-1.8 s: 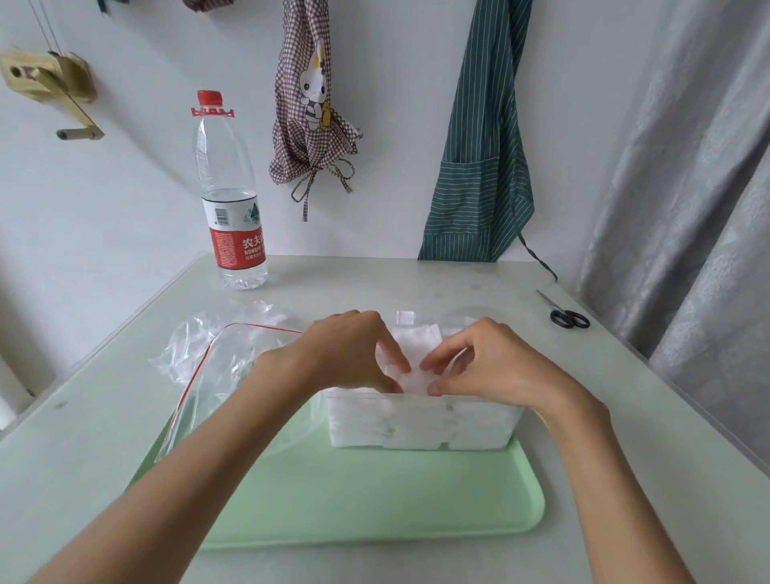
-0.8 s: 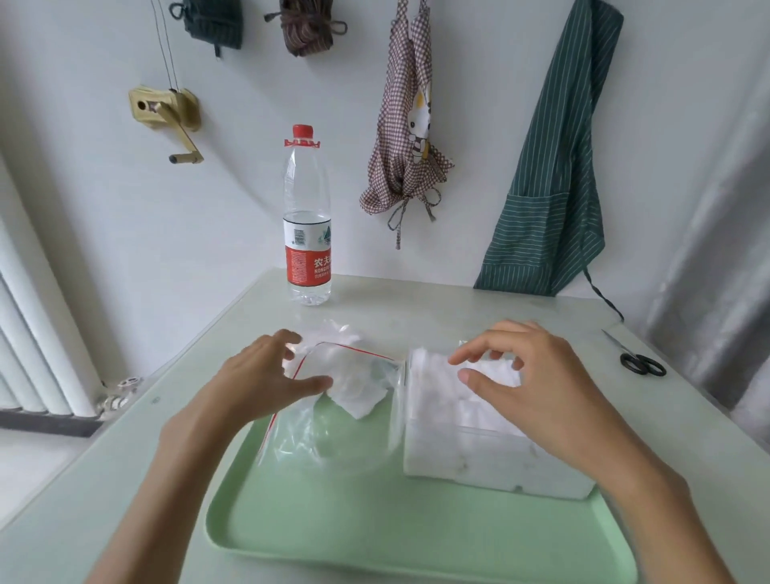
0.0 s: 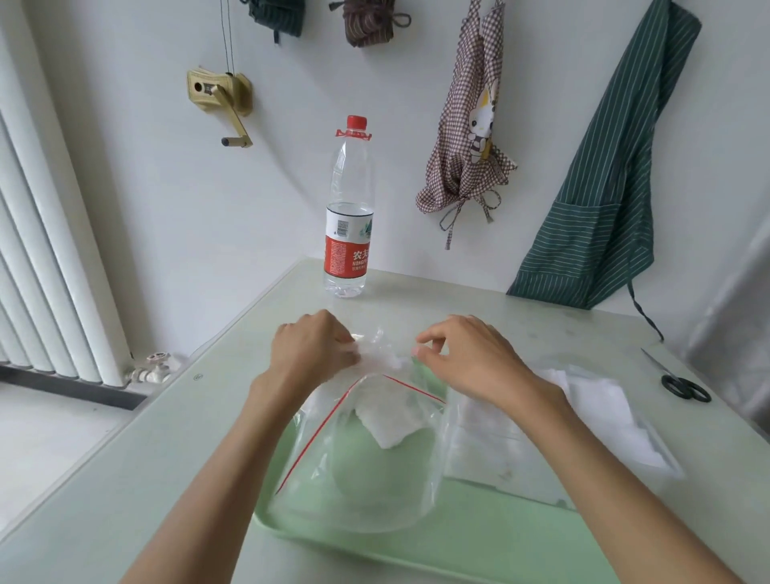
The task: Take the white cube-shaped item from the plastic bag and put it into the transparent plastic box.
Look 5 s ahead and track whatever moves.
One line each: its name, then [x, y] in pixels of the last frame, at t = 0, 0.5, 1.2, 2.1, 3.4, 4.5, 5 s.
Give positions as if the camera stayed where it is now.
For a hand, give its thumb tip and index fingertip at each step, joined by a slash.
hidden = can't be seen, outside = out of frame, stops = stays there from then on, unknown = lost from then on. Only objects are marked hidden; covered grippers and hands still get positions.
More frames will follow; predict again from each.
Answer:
clear zip bag with red stripe: [367, 415] [377, 400] [368, 402] [365, 394] [394, 381] stops
white square cotton pad: hidden hidden hidden [380, 403] [514, 348] [483, 382] [481, 379]
left hand: [363, 343]/[353, 339] [361, 303]/[354, 304] [355, 365]/[360, 384] [342, 389]/[362, 370] [484, 351]/[502, 363] [483, 359]/[483, 354] [480, 381]/[477, 364]
right hand: [414, 340]/[414, 338] [402, 315]/[406, 318] [410, 385]/[410, 371] [390, 383]/[384, 382] [524, 338]/[518, 336] [493, 387]/[483, 367] [496, 380]/[492, 360]

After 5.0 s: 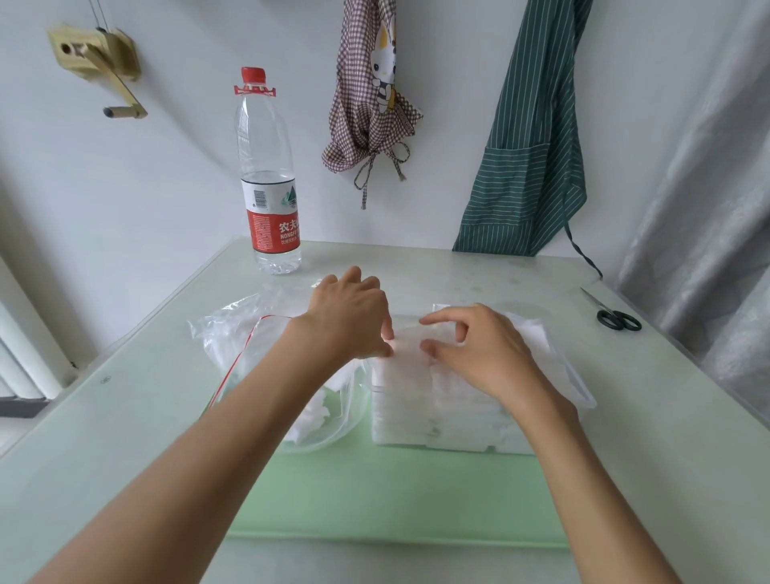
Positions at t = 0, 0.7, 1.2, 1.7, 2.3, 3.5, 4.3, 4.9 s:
clear zip bag with red stripe: [259, 349] [259, 349] [236, 366] [242, 366] [253, 359] stops
white square cotton pad: hidden [285, 409] [281, 411] [277, 413] [321, 326] [419, 357] [403, 371] [402, 375]
left hand: [403, 341]/[402, 324] [254, 346]/[235, 335] [243, 375]/[246, 378] [250, 362]/[236, 343] [266, 257]/[272, 288] [410, 350]/[402, 338] [399, 357]/[403, 340] [399, 370]/[399, 354]
right hand: [418, 338]/[415, 317] [428, 314]/[416, 291] [274, 403]/[291, 406] [274, 414]/[305, 404] [340, 308]/[319, 329] [439, 363]/[445, 327] [408, 380]/[399, 358] [407, 393]/[401, 370]

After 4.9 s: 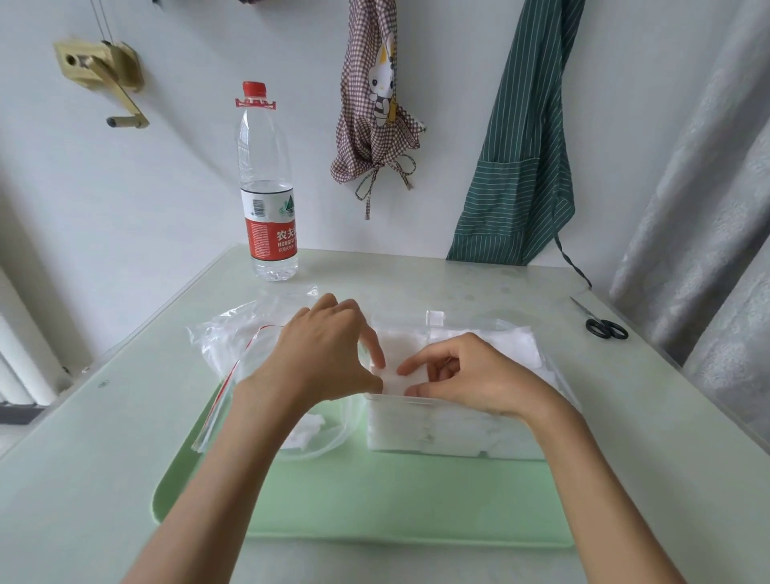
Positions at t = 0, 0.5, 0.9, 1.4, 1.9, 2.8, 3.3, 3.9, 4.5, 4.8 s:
clear zip bag with red stripe: [247, 355] [247, 355] [241, 372] [255, 369] [263, 367] stops
white square cotton pad: [303, 431] [303, 431] [281, 429] [289, 401] [300, 336] [487, 291] [467, 348] [460, 379] [458, 388] [462, 381]
left hand: [392, 375]/[392, 359] [255, 395]/[277, 360] [234, 447]/[256, 378] [245, 411]/[269, 362] [270, 348]/[282, 344] [477, 272]/[467, 286] [455, 332]/[441, 328] [461, 389]/[458, 365] [456, 384]/[448, 369] [399, 341]/[404, 327]
right hand: [399, 396]/[393, 375] [370, 347]/[356, 345] [262, 446]/[280, 414] [291, 381]/[303, 409] [319, 330]/[292, 330] [509, 285]/[539, 276] [485, 343]/[511, 332] [464, 391]/[457, 359] [461, 398]/[453, 386] [491, 384]/[480, 362]

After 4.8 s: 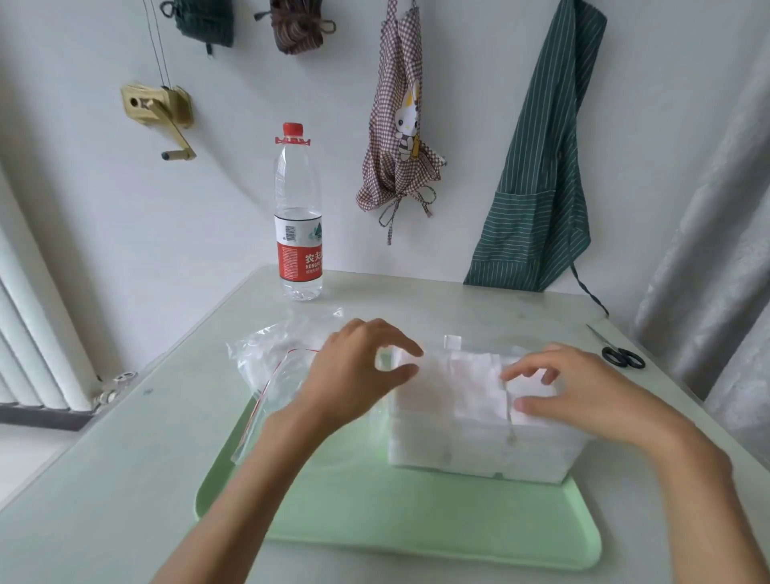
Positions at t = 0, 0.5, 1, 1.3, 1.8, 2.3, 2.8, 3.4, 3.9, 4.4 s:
clear zip bag with red stripe: [283, 367] [283, 367] [289, 397] [281, 400] [283, 390] stops
white square cotton pad: [354, 395] [354, 395] [337, 395] [328, 376] [355, 374] [422, 346] [542, 302] [515, 370] [521, 380] [519, 383]
left hand: [421, 364]/[426, 351] [308, 346]/[315, 353] [290, 350]/[287, 353] [300, 383]/[308, 346] [323, 320]/[344, 324] [417, 337]/[420, 349] [526, 299]/[519, 299] [514, 370]/[514, 347] [527, 383]/[517, 359] [519, 384]/[506, 363]
right hand: [507, 408]/[497, 387] [353, 372]/[341, 369] [338, 397]/[340, 396] [343, 382]/[335, 379] [362, 387]/[362, 400] [450, 323]/[431, 346] [561, 300]/[586, 281] [530, 364]/[525, 359] [530, 385]/[526, 365] [524, 392]/[517, 375]

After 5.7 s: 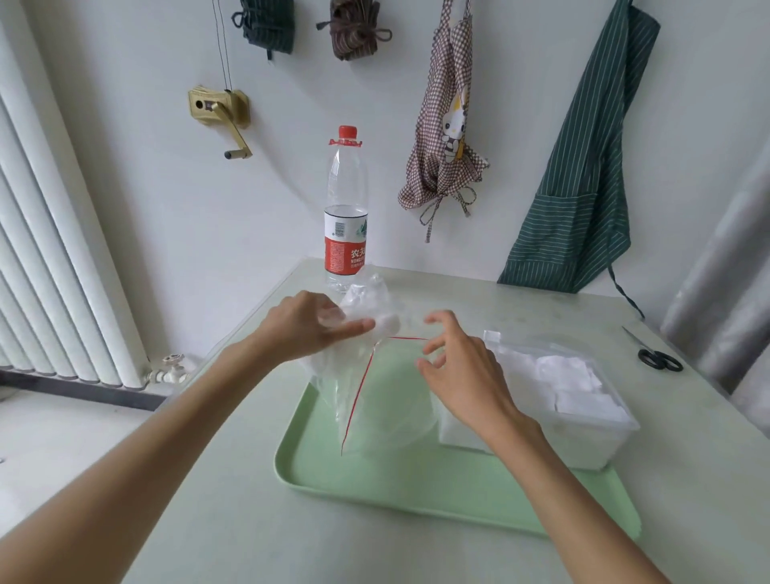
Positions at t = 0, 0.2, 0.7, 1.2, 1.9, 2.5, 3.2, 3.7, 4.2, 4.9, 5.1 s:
clear zip bag with red stripe: [365, 361] [368, 372] [366, 377] [375, 374] [341, 395] [337, 387] [353, 390] [366, 377] stops
white square cotton pad: hidden hidden hidden hidden hidden [340, 383] [359, 359] [389, 317] [461, 315] [520, 359] [519, 363]
left hand: [372, 320]/[342, 318] [348, 341]/[352, 335] [322, 318]/[345, 321] [330, 339]/[348, 342] [299, 358]/[306, 343] [317, 375]/[329, 366] [343, 398]/[331, 353] [375, 298]/[378, 328] [453, 308]/[460, 295] [519, 351]/[517, 345] [523, 368]/[518, 352]
right hand: [418, 356]/[418, 318] [412, 353]/[405, 348] [418, 360]/[409, 357] [413, 324]/[416, 332] [360, 402]/[358, 387] [342, 379]/[362, 376] [369, 362]/[375, 370] [400, 323]/[406, 331] [472, 310]/[480, 288] [528, 367]/[523, 355] [523, 371]/[518, 353]

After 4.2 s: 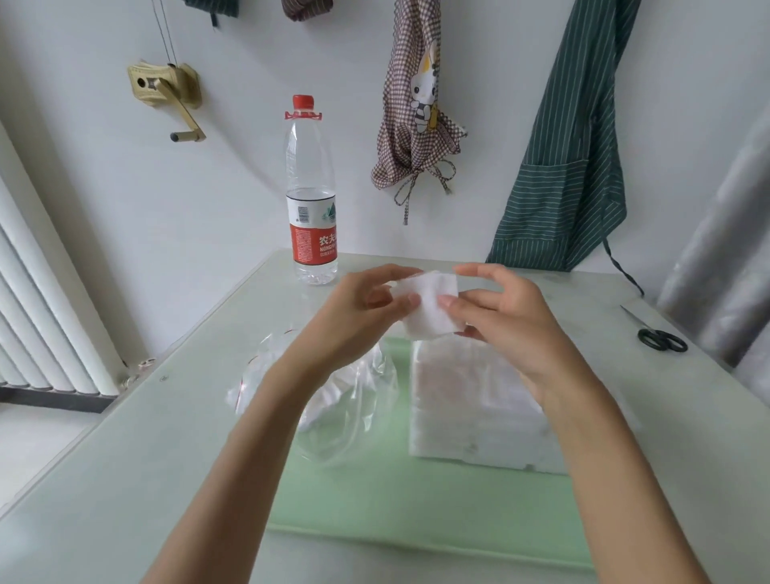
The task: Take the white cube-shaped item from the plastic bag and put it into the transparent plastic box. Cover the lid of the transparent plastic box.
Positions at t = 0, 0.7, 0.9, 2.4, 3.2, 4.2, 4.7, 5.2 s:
transparent box lid with white handle: [510, 332] [510, 332] [510, 332] [501, 329] [510, 287] [518, 363] [516, 353] [510, 332]
white square cotton pad: [427, 303] [503, 350] [502, 356] [499, 356] [499, 356] hidden hidden hidden
left hand: [417, 295]/[427, 279] [502, 341]/[500, 334] [507, 361]/[502, 342] [409, 317]/[410, 317] [416, 228]/[443, 245] [487, 450]/[520, 363] [481, 423]/[511, 355] [476, 398]/[497, 309]
right hand: [440, 297]/[451, 270] [513, 359]/[507, 345] [507, 364]/[502, 343] [569, 330]/[555, 356] [643, 233]/[594, 239] [543, 453]/[539, 365] [539, 414]/[534, 353] [534, 389]/[523, 325]

